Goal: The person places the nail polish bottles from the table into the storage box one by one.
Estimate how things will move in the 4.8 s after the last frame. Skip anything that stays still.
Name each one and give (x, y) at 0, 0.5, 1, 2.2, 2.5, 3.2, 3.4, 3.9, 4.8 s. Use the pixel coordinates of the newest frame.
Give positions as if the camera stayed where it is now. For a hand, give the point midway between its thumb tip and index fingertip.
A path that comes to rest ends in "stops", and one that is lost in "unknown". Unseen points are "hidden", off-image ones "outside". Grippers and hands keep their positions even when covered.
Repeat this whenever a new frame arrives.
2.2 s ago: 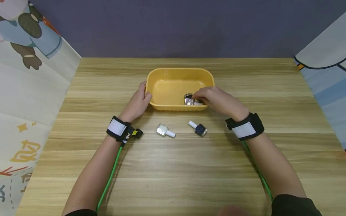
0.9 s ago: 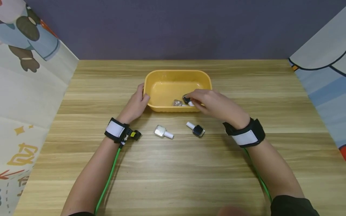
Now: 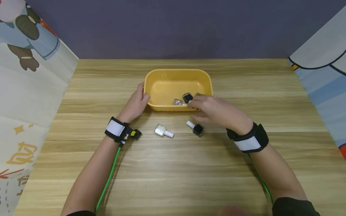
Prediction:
navy nail polish bottle with white cap: (196, 128) (196, 128) (195, 128) (196, 127) (197, 126) (197, 123) (197, 123) (193, 120) (191, 109)
right hand: (191, 115) (190, 120) (191, 128) (193, 135) (194, 134) (194, 130) (194, 128) (190, 125) (191, 113)

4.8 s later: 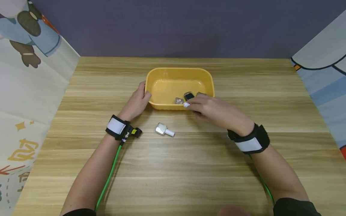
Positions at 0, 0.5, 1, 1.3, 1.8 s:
navy nail polish bottle with white cap: (193, 109) (195, 105) (194, 103) stops
right hand: (193, 113) (194, 110) (194, 107) stops

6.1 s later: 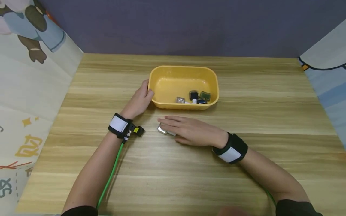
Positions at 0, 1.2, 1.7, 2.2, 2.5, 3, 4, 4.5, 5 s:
white nail polish bottle: (165, 130) (174, 134) (175, 134) (175, 128) (178, 120) (185, 109) (195, 99) stops

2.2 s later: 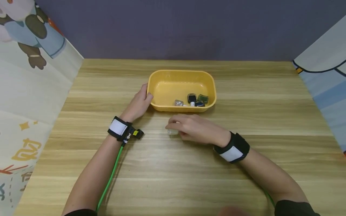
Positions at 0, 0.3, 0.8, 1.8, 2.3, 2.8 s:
white nail polish bottle: (174, 131) (177, 122) (184, 111) (193, 102) stops
right hand: (174, 132) (179, 123) (186, 112) (195, 100) (197, 102) (195, 104)

